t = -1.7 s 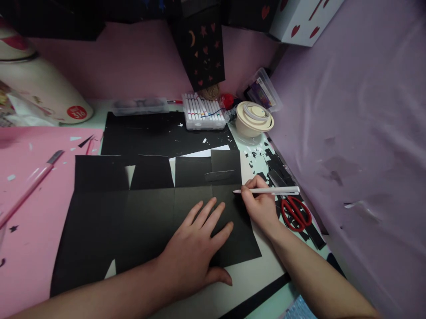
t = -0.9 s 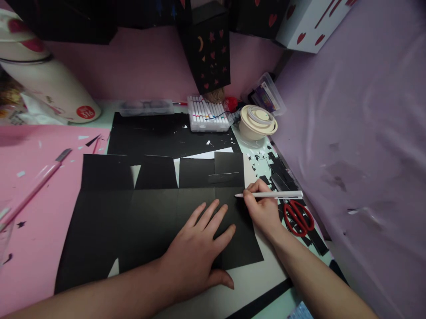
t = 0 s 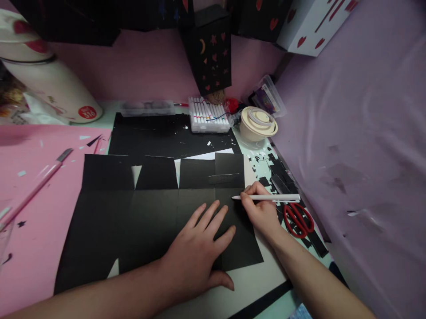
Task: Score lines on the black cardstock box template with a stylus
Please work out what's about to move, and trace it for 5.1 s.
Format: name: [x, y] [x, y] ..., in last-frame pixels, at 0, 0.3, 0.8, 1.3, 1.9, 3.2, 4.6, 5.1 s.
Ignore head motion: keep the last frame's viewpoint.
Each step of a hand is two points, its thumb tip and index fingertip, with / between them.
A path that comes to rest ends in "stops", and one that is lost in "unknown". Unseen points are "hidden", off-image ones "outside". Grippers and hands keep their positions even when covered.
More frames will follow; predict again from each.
white stylus pen: [266, 198] [265, 198] [263, 198] [278, 194] [282, 186] [280, 198] [277, 200] [275, 201]
right hand: [242, 192]/[248, 200] [240, 193]/[247, 202] [239, 194]/[244, 202] [254, 185]/[259, 193] [258, 180]/[259, 183] [256, 192]/[260, 199] [255, 192]/[257, 201] [253, 194]/[255, 203]

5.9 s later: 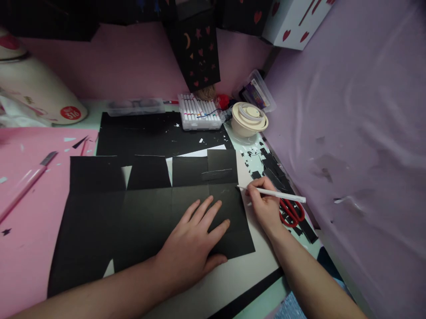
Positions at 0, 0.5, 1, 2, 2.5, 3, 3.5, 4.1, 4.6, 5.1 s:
white stylus pen: [272, 193] [268, 193] [265, 193] [280, 191] [264, 189] stops
black cardstock box template: [152, 221] [152, 221] [152, 221] [154, 241] [153, 241] [154, 231] stops
right hand: [250, 185]/[252, 192] [247, 186]/[243, 190] [245, 188]/[242, 193] [255, 184]/[253, 191] [243, 184]/[242, 189] [242, 184]/[240, 190] [241, 184]/[239, 189] [242, 185]/[240, 190] stops

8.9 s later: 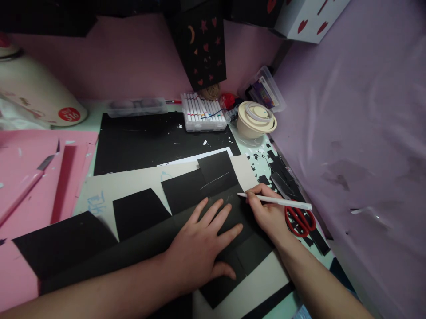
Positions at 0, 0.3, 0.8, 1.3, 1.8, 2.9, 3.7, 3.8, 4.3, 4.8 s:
white stylus pen: [274, 200] [274, 200] [272, 201] [270, 200] [271, 200] [293, 196] [322, 201] [333, 203] [288, 192] [274, 195]
black cardstock box template: [155, 245] [155, 245] [155, 245] [155, 245] [155, 245] [163, 242] [156, 229] stops
right hand: [249, 192]/[249, 200] [249, 192]/[248, 200] [247, 193]/[246, 201] [245, 193]/[243, 199] [247, 193]/[245, 200] [270, 184]/[266, 176] [287, 183]/[285, 180] [296, 183]/[296, 180] [257, 180]/[260, 178] [245, 188]/[246, 190]

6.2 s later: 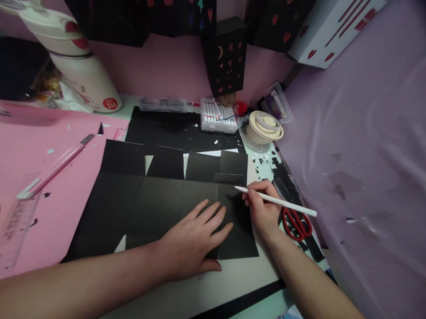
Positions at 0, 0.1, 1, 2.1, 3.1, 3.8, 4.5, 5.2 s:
white stylus pen: [275, 200] [268, 198] [279, 201] [254, 195] stops
right hand: [249, 188]/[249, 192] [244, 190]/[247, 193] [255, 187]/[254, 190] [232, 189]/[235, 196] stops

